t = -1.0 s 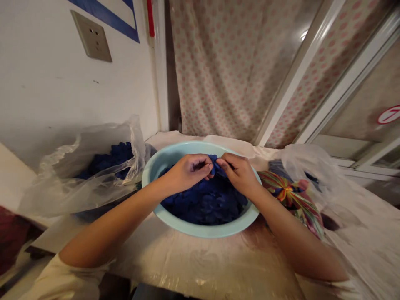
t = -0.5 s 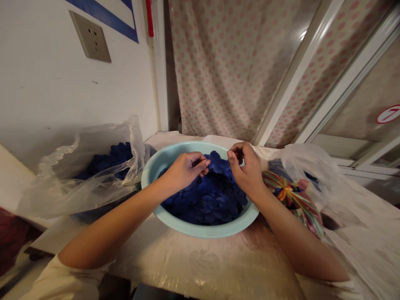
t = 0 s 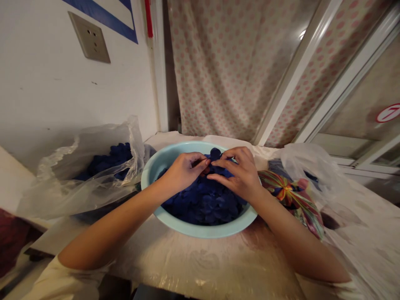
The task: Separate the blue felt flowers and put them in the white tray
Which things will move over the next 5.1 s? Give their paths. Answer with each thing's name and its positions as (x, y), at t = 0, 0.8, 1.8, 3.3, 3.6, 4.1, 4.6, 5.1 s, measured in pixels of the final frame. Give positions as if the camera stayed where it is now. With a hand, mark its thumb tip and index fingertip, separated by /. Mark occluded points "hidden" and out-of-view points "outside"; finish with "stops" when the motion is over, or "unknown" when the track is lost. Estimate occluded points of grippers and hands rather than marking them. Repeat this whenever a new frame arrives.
stack of blue felt flowers: (214, 161) (211, 161) (214, 164) (214, 162) (216, 167) (217, 168) (219, 170) (220, 162)
left hand: (210, 161)/(209, 169) (211, 165)/(215, 169) (213, 169)/(210, 174) (217, 171)/(216, 175) (218, 171)/(218, 175) (218, 172)/(220, 176) (219, 175)/(222, 178) (216, 170)/(217, 176)
right hand: (211, 175)/(215, 165) (218, 165)/(212, 164) (228, 151)/(229, 155) (217, 166)/(221, 171) (218, 165)/(220, 170) (218, 163)/(221, 171) (219, 161)/(221, 170) (230, 147)/(234, 151)

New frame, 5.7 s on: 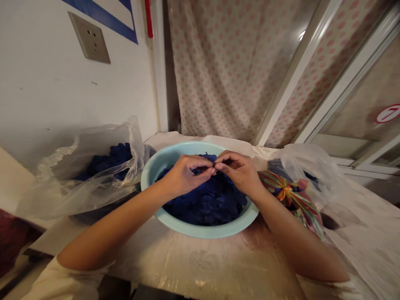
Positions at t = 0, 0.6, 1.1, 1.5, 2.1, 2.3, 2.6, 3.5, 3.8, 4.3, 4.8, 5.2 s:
stack of blue felt flowers: (213, 163) (216, 167) (217, 169) (217, 166) (214, 168) (217, 170) (218, 170) (213, 163) stops
blue felt flower: hidden hidden hidden hidden hidden hidden hidden hidden hidden hidden (228, 156) (233, 167)
left hand: (216, 170)/(217, 175) (219, 172)/(219, 177) (218, 173)/(221, 178) (217, 172)/(218, 179) (217, 171)/(216, 179) (219, 174)/(217, 182) (220, 176)/(221, 183) (212, 165)/(211, 160) (216, 167)/(211, 165) (217, 169)/(213, 166) (213, 163)/(207, 164) (213, 166)/(209, 166)
right hand: (216, 164)/(216, 165) (217, 163)/(220, 170) (218, 161)/(220, 168) (225, 156)/(227, 160) (217, 167)/(220, 179) (218, 166)/(219, 181) (217, 167)/(221, 181) (217, 162)/(216, 164) (216, 163)/(216, 166) (216, 162)/(220, 166) (232, 148)/(234, 154) (234, 146)/(238, 145)

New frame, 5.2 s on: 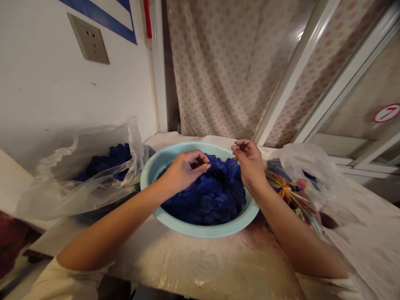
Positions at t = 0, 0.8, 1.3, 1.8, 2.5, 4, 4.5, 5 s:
left hand: (212, 166)/(208, 166) (207, 163)/(203, 157) (195, 144)/(190, 141) (195, 144)/(190, 141) (195, 145)/(191, 142) (210, 163)/(210, 165) (212, 170)/(210, 171) (216, 174)/(211, 177)
right hand: (233, 146)/(237, 145) (217, 156)/(222, 168) (250, 164)/(252, 174) (282, 164)/(292, 172) (300, 187)/(297, 182) (214, 165)/(218, 161) (217, 168)/(215, 163) (220, 167)/(218, 166)

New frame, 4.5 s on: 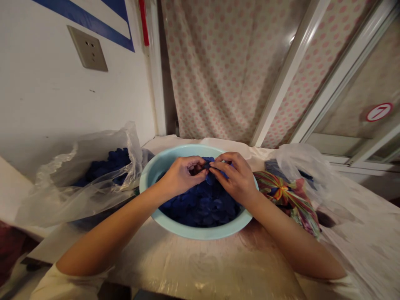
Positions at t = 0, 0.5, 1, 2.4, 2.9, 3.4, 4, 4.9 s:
stack of blue felt flowers: (208, 164) (210, 168) (208, 173) (197, 156) (197, 156) (202, 162) (204, 161) (211, 166)
blue felt flower: hidden hidden hidden (226, 173) (217, 173) (224, 170) hidden hidden
left hand: (209, 172)/(207, 173) (213, 177)/(208, 179) (211, 166)/(205, 182) (190, 146)/(188, 154) (190, 147)/(190, 155) (195, 150)/(192, 159) (198, 159)/(202, 162) (212, 178)/(208, 174)
right hand: (214, 170)/(211, 166) (217, 169)/(214, 168) (215, 175)/(211, 176) (219, 169)/(219, 170) (221, 162)/(225, 157) (211, 171)/(212, 161) (214, 172)/(208, 170) (210, 178)/(215, 176)

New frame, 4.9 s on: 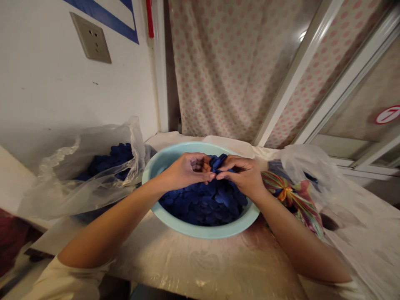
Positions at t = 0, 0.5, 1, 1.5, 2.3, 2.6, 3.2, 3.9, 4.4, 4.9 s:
stack of blue felt flowers: (216, 164) (212, 163) (206, 158) (211, 162) (218, 169) (219, 171) (217, 167) (216, 169) (219, 174) (219, 176)
left hand: (217, 177)/(213, 173) (213, 172)/(208, 173) (212, 164)/(209, 167) (217, 168)/(214, 172) (217, 170)/(214, 175) (218, 172)/(217, 177) (216, 168)/(215, 173) (216, 174)/(216, 177) (222, 175)/(217, 181) (223, 178)/(218, 184)
right hand: (215, 177)/(220, 175) (231, 148)/(235, 154) (216, 173)/(210, 165) (217, 173)/(214, 171) (215, 174)/(222, 173) (219, 181)/(224, 175) (224, 164)/(221, 169) (217, 173)/(221, 175) (219, 177)/(223, 178) (219, 179)/(224, 181)

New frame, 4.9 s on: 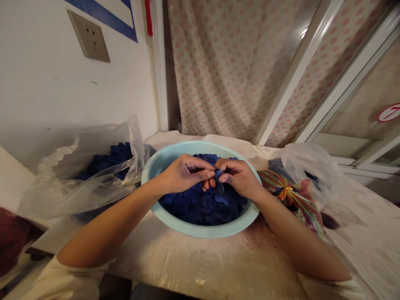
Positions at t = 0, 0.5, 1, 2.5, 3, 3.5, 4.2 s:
stack of blue felt flowers: (218, 175) (218, 175) (217, 169) (213, 167) (213, 168) (213, 169) (211, 165)
left hand: (221, 176)/(217, 183) (221, 176)/(216, 183) (214, 174)/(213, 178) (210, 170)/(211, 173) (212, 173)/(210, 176) (211, 174)/(208, 177) (207, 172)/(204, 174)
right hand: (218, 178)/(223, 180) (218, 178)/(221, 180) (213, 175)/(220, 171) (216, 168)/(214, 167) (218, 170)/(215, 173) (218, 169)/(217, 168) (224, 157)/(225, 158)

